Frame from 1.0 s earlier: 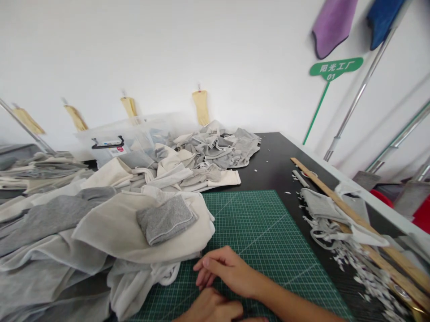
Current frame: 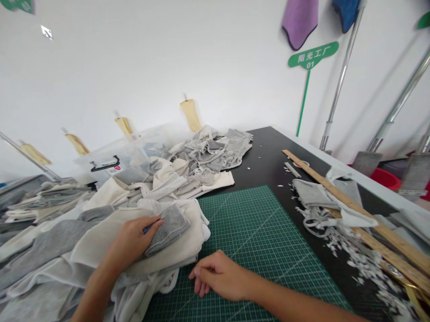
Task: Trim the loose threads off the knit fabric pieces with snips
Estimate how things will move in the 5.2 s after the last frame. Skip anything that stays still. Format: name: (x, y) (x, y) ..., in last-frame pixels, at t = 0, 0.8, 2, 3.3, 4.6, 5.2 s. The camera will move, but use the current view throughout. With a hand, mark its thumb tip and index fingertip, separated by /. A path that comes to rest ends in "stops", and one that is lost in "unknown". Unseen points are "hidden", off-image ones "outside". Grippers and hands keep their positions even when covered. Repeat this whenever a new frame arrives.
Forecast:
blue thread snips: (149, 227) (155, 215) (154, 216) (153, 220) stops
left hand: (163, 221)/(163, 219) (165, 211)/(163, 211) (164, 215)/(164, 214) stops

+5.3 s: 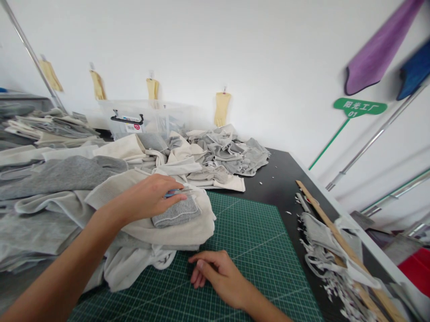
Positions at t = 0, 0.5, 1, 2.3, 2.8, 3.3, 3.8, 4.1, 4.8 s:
blue thread snips: (175, 191) (173, 196) (172, 199) (172, 197) (189, 201) (194, 199) stops
light gray knit fabric piece: (212, 174) (212, 174) (212, 174) (212, 174) (212, 174) (212, 174) (205, 176) (207, 176) (231, 177)
left hand: (185, 197)/(183, 192) (186, 199)/(183, 198) (185, 203)/(182, 203) (184, 203)/(182, 196) (196, 201)/(197, 198) stops

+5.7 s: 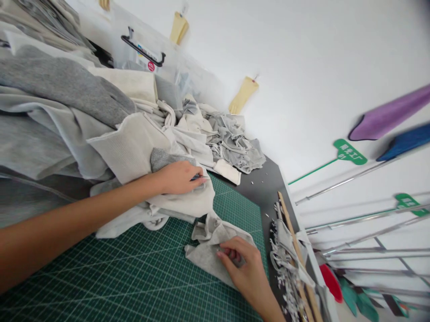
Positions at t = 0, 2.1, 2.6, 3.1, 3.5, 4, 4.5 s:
blue thread snips: (198, 177) (200, 176) (201, 176) (182, 129) outside (201, 102) (179, 150)
light gray knit fabric piece: (218, 248) (223, 242) (203, 213) (180, 182) (162, 156) (170, 165) (186, 174)
left hand: (207, 179)/(201, 179) (206, 178)/(202, 177) (207, 180)/(201, 177) (184, 113)/(193, 130) outside (203, 98)/(201, 118) (191, 159)/(187, 158)
right hand: (221, 252)/(219, 251) (225, 259)/(227, 235) unknown

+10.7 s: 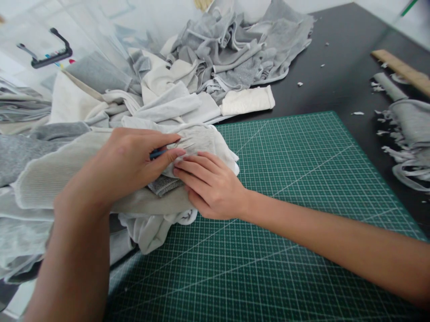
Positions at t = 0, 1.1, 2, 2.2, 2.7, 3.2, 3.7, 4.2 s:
blue thread snips: (161, 151) hidden (154, 170) (155, 172) (123, 180) (124, 176) (121, 179) (121, 183)
light gray knit fabric piece: (191, 146) (183, 154) stops
right hand: (187, 187)/(173, 174) (180, 218)/(169, 211) (223, 222)/(205, 222) (223, 218)/(206, 218) (224, 217)/(204, 219) stops

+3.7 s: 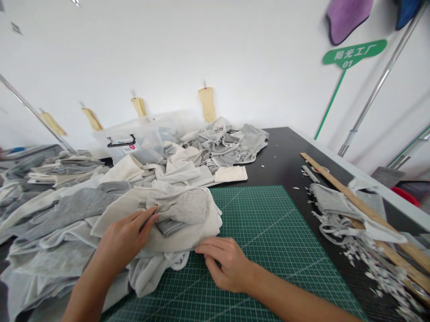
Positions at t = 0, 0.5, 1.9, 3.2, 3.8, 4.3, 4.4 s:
blue thread snips: (147, 221) (147, 223) (149, 226) (176, 214) (180, 191) (155, 202) (152, 207)
left hand: (157, 220)/(158, 208) (159, 221)/(160, 209) (163, 224)/(162, 212) (184, 213)/(182, 202) (184, 193)/(182, 190) (163, 201)/(160, 194) (161, 205)/(158, 200)

